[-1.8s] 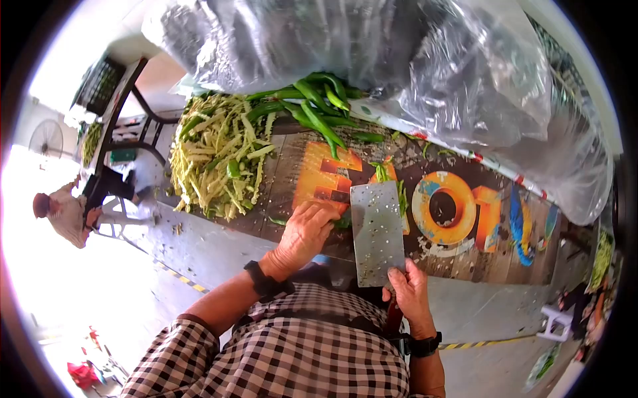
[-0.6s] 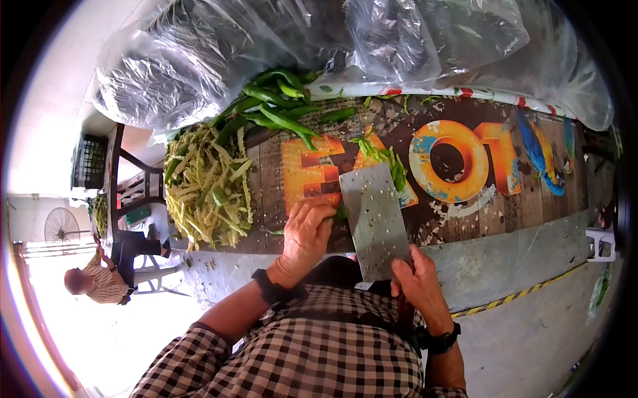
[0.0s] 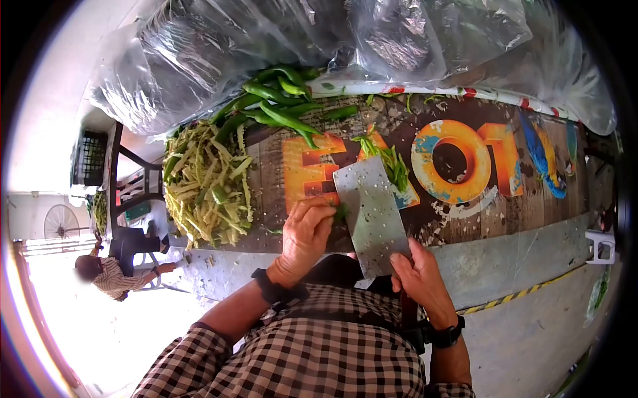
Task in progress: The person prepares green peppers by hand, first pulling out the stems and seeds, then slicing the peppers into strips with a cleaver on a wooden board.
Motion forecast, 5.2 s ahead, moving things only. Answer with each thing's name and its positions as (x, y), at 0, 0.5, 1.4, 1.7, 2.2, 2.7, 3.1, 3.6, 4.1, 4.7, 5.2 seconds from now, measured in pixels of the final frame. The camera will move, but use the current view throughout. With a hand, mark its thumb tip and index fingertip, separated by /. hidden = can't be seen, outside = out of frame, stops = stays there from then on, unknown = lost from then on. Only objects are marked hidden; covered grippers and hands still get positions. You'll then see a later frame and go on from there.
steel cleaver with red handle: (372, 218) (369, 219) (359, 221) (358, 219) (344, 230) (335, 228) (337, 225) (323, 228) (304, 229) (303, 233) (381, 248)
long green pepper half: (337, 213) (337, 214) (320, 218) (319, 216) (319, 219) (318, 216) (317, 217) (317, 216) (315, 212) (306, 188) (274, 178)
long green pepper half: hidden hidden hidden hidden hidden hidden hidden hidden (317, 215) (317, 215) (295, 226)
left hand: (329, 219)/(332, 210) (327, 221)/(329, 213) (303, 229)/(304, 219) (304, 228)/(305, 218) (305, 227)/(306, 220) (305, 227)/(304, 218) (283, 236)/(282, 225) (284, 233)/(284, 225) (283, 232)/(280, 225) (269, 201)/(267, 197) (301, 229)/(292, 205)
right hand: (394, 256)/(390, 253) (391, 256)/(385, 254) (381, 255)/(377, 254) (379, 254)/(374, 251) (370, 261)/(362, 256) (356, 256)/(349, 247) (358, 254)/(353, 250) (343, 254)/(338, 250) (327, 254)/(331, 254) (329, 257)/(337, 256) (412, 283)/(406, 276)

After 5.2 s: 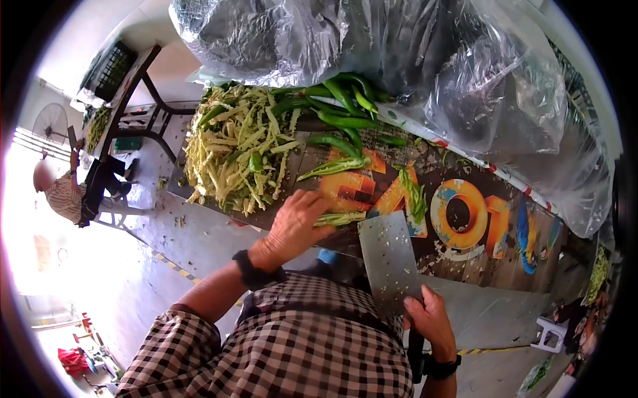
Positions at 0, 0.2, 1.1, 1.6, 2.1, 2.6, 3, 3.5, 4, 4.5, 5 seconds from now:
steel cleaver with red handle: (389, 263) (388, 255) (384, 223) (385, 214) (356, 212) (317, 194) (299, 207) (299, 207) (304, 183) (336, 197) (330, 202)
long green pepper half: (337, 219) (344, 214) (320, 179) (324, 172) (295, 173) (269, 181) (248, 181) (253, 189) (272, 192) (289, 205) (289, 205)
pale pepper pith strip: hidden hidden hidden hidden hidden hidden hidden (254, 174) (257, 182) (295, 179) (177, 131)
left hand: (325, 224)/(328, 200) (331, 223)/(331, 204) (314, 178)/(334, 178) (320, 173)/(339, 182) (291, 175)/(310, 177) (268, 185)/(288, 187) (258, 191)/(268, 196) (251, 187)/(275, 184) (263, 190)/(280, 186) (294, 189)/(296, 182) (201, 157)/(181, 135)
right hand: (407, 297)/(401, 291) (404, 291)/(399, 284) (405, 271)/(402, 259) (408, 257)/(403, 247) (378, 248)/(369, 232) (342, 223)/(333, 212) (325, 232)/(318, 220) (325, 232)/(317, 221) (326, 213)/(322, 200) (358, 232)/(354, 225) (349, 229)/(349, 227)

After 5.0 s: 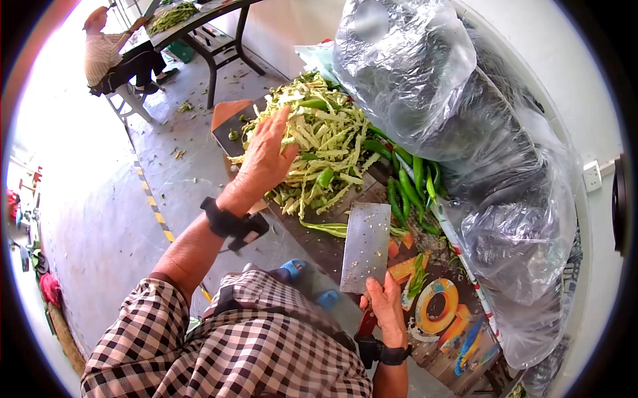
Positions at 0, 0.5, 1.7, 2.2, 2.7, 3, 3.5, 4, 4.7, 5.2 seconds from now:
steel cleaver with red handle: (366, 249) (366, 249) (366, 250) (367, 250) (367, 252) (367, 253) (367, 254) (370, 254) (419, 305) (411, 297)
left hand: (292, 140)/(290, 108) (231, 288)/(233, 285) unknown
right hand: (370, 279)/(367, 275) (368, 281)/(367, 276) (370, 281)/(365, 273) (373, 282)/(366, 271) (375, 282)/(367, 272) (374, 283)/(368, 274) (375, 285)/(367, 275) (379, 287)/(371, 278) (413, 334)/(409, 331) (402, 327)/(397, 328)

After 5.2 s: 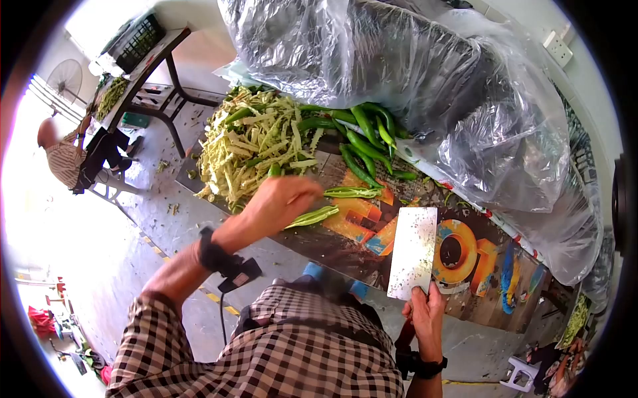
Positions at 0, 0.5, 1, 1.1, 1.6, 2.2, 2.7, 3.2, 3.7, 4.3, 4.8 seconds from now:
steel cleaver with red handle: (413, 254) (404, 250) (397, 243) (398, 238) (399, 231) (402, 232) (402, 232) (402, 232) (402, 232) (402, 233) (408, 229)
long green pepper half: (311, 217) (311, 217) (311, 217) (311, 217) (311, 217) (311, 217) (311, 217) (311, 217) (311, 217) (306, 221) (325, 229)
left hand: (312, 200)/(319, 195) (275, 142)/(283, 139) (239, 92)/(246, 87) (258, 105)/(264, 103) (300, 95)/(309, 89) (344, 107)/(352, 105) (314, 58)/(330, 64) (313, 187)/(318, 180) (337, 218)/(343, 189) (305, 232)/(303, 214) (320, 239)/(322, 223)
right hand: (415, 289)/(412, 291) (409, 286)/(405, 288) (408, 276)/(404, 280) (409, 272)/(406, 277) (413, 246)/(415, 230) (223, 319)/(222, 319) (214, 296)/(216, 298) (387, 269)/(387, 258) (417, 288)/(433, 272) (420, 280)/(436, 265) (428, 275)/(438, 263)

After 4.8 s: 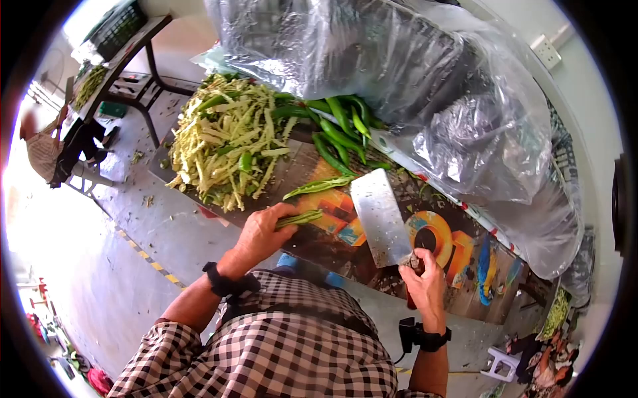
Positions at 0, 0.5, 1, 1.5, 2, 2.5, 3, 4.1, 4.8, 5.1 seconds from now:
steel cleaver with red handle: (382, 219) (386, 243) (392, 238) (389, 234) (395, 241) (383, 241) (371, 240) (352, 217) (357, 239) (352, 231)
long green pepper half: (296, 219) (308, 222) (351, 225) (341, 223) (353, 223) (345, 233) (340, 234) (337, 233) (334, 240) (334, 240)
left hand: (291, 229)/(293, 212) (294, 229)/(297, 215) (332, 232)/(337, 218) (318, 233)/(322, 224) (339, 230)/(347, 220) (336, 244)/(349, 231) (339, 243)/(350, 232) (337, 242)/(345, 235) stops
right hand: (403, 266)/(413, 254) (402, 293)/(412, 281) (401, 290)/(411, 279) (400, 279)/(406, 273) (403, 283)/(404, 282) (396, 286)/(398, 272) (396, 286)/(397, 272) (379, 259)/(379, 246) (384, 282)/(385, 273) (378, 276)/(381, 260)

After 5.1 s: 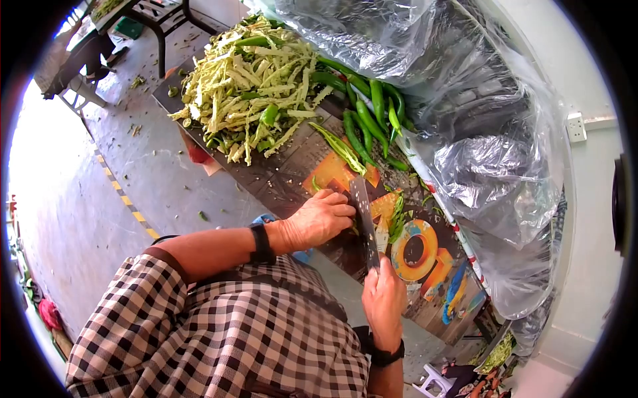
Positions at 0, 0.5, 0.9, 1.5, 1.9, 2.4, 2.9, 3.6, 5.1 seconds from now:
steel cleaver with red handle: (365, 222) (378, 231) (368, 227) (377, 222) (366, 226) (359, 193) (365, 223) (360, 195) (365, 234)
long green pepper half: (353, 227) (353, 226) (351, 225) (350, 227) (350, 224) (317, 188) (348, 223) (316, 187) (343, 222)
right hand: (372, 271)/(378, 256) (380, 277)/(383, 263) (373, 274)/(376, 266) (378, 269)/(385, 258) (372, 275)/(378, 262) (368, 243)/(374, 238) (373, 272)/(376, 266) (366, 245)/(372, 239) (367, 284)/(370, 279)

